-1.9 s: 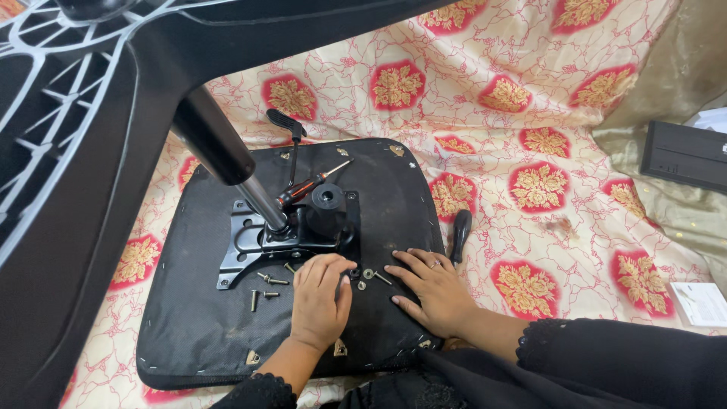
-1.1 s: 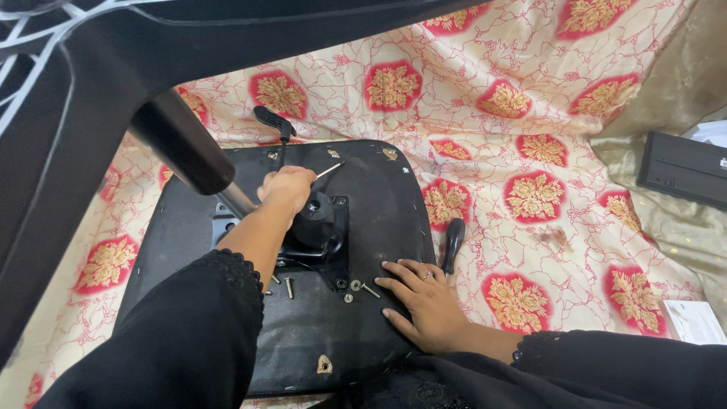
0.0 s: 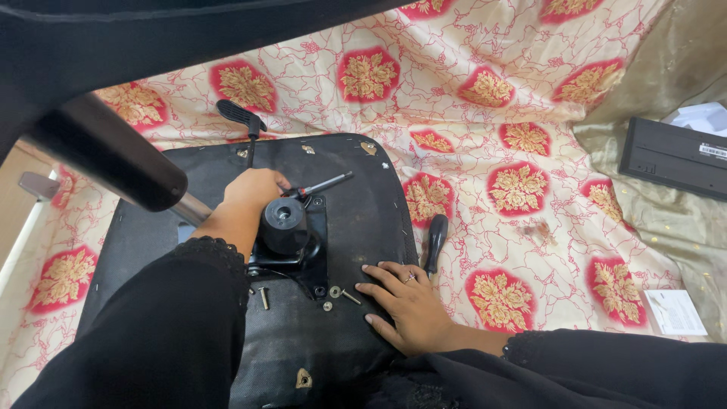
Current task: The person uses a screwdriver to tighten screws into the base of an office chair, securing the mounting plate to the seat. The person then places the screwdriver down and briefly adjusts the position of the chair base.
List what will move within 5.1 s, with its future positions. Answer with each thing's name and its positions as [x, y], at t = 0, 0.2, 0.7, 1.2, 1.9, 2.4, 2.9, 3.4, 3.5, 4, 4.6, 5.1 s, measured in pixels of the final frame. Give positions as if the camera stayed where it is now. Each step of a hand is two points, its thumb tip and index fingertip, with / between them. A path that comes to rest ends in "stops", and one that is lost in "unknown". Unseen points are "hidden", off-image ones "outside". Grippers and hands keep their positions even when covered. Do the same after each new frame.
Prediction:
red and black screwdriver: [307, 191] [304, 187] [290, 135] [358, 279] [419, 277] [416, 278] [407, 279] [404, 263] [410, 254] [411, 210] [399, 144] [397, 142]
left hand: [280, 195]/[287, 186] [284, 195]/[290, 182] [298, 149]/[284, 163] [380, 292]/[365, 271] [324, 320]/[318, 285] stops
right hand: [370, 321]/[360, 286] [370, 321]/[360, 287] [370, 324]/[361, 290] [389, 323]/[381, 302] [432, 311]/[439, 289] [433, 312]/[442, 290] [426, 313]/[432, 286] [417, 293]/[428, 274] [421, 288]/[432, 268] [421, 238]/[431, 227] [411, 150]/[418, 141] [408, 148]/[413, 137]

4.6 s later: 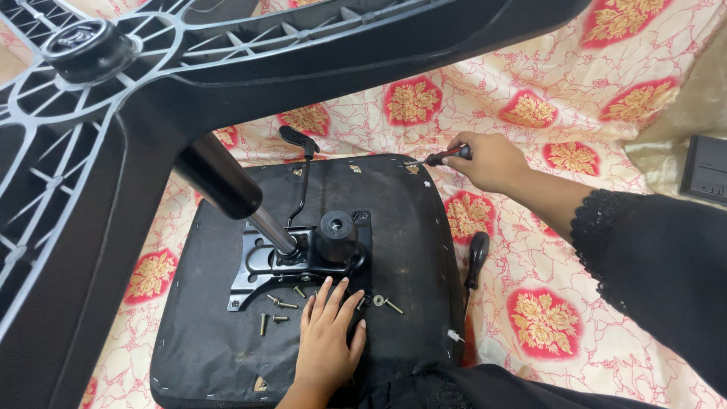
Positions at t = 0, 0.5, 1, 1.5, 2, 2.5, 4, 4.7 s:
red and black screwdriver: [435, 159] [433, 157] [439, 158] [436, 156] [435, 153] [431, 147] [427, 142] [420, 144]
right hand: [446, 164]/[453, 155] [443, 162]/[449, 151] [450, 162]/[456, 153] [446, 159]/[451, 149] [443, 155]/[450, 145] [444, 152]/[438, 138] [432, 141]/[432, 127] [432, 142]/[422, 140]

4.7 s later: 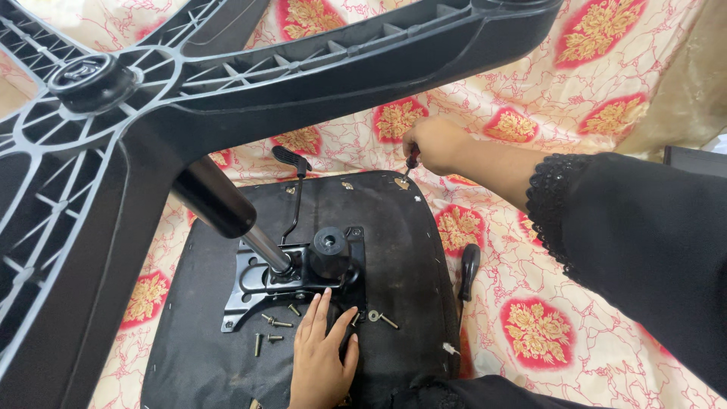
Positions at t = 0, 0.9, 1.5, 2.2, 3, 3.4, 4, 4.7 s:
red and black screwdriver: [411, 161] [409, 154] [406, 154] [404, 152] [405, 146] [401, 151] [405, 149] [408, 157]
right hand: [423, 159]/[413, 157] [409, 144]/[411, 128] [405, 146]/[407, 131] [398, 143]/[403, 131] [405, 129]/[403, 117] [403, 138]/[400, 142] [415, 139]/[401, 125] [406, 141]/[411, 121]

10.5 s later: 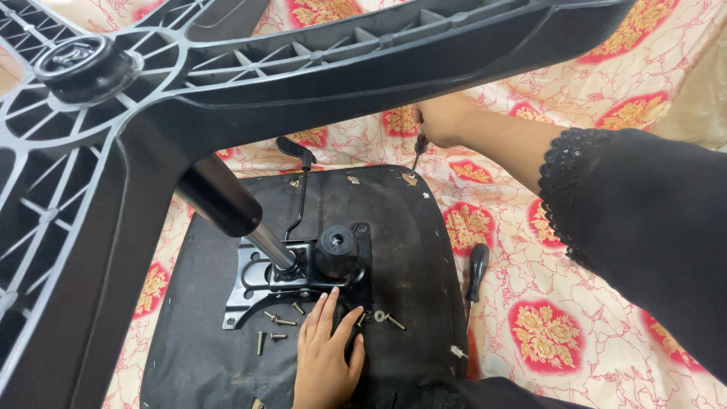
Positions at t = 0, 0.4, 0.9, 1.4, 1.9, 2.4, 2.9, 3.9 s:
right hand: [426, 128]/[423, 121] [415, 134]/[412, 119] [417, 129]/[418, 114] [425, 135]/[414, 128] [418, 137]/[409, 128] [415, 136]/[406, 125] [416, 135]/[409, 129] [401, 136]/[399, 132]

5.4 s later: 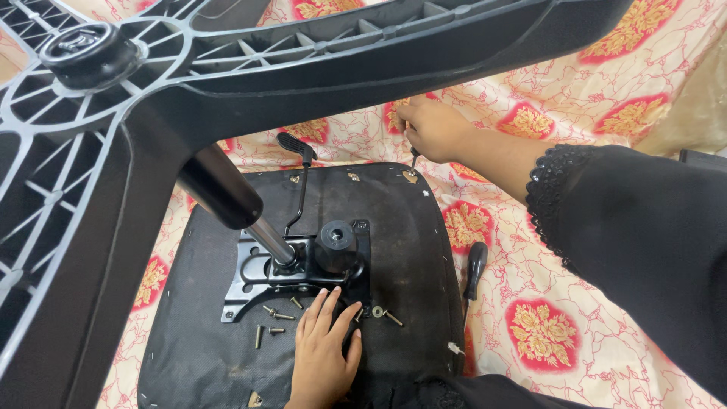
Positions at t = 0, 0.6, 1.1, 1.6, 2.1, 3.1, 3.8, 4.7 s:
red and black screwdriver: [416, 151] [417, 152] [419, 156] [426, 155] [429, 155] [430, 146] stops
right hand: [410, 133]/[406, 129] [416, 145]/[411, 136] [424, 153]/[418, 148] [427, 150]/[425, 129] [445, 150]/[434, 149] [432, 130]/[432, 115] [433, 139]/[424, 123] [431, 134]/[423, 121]

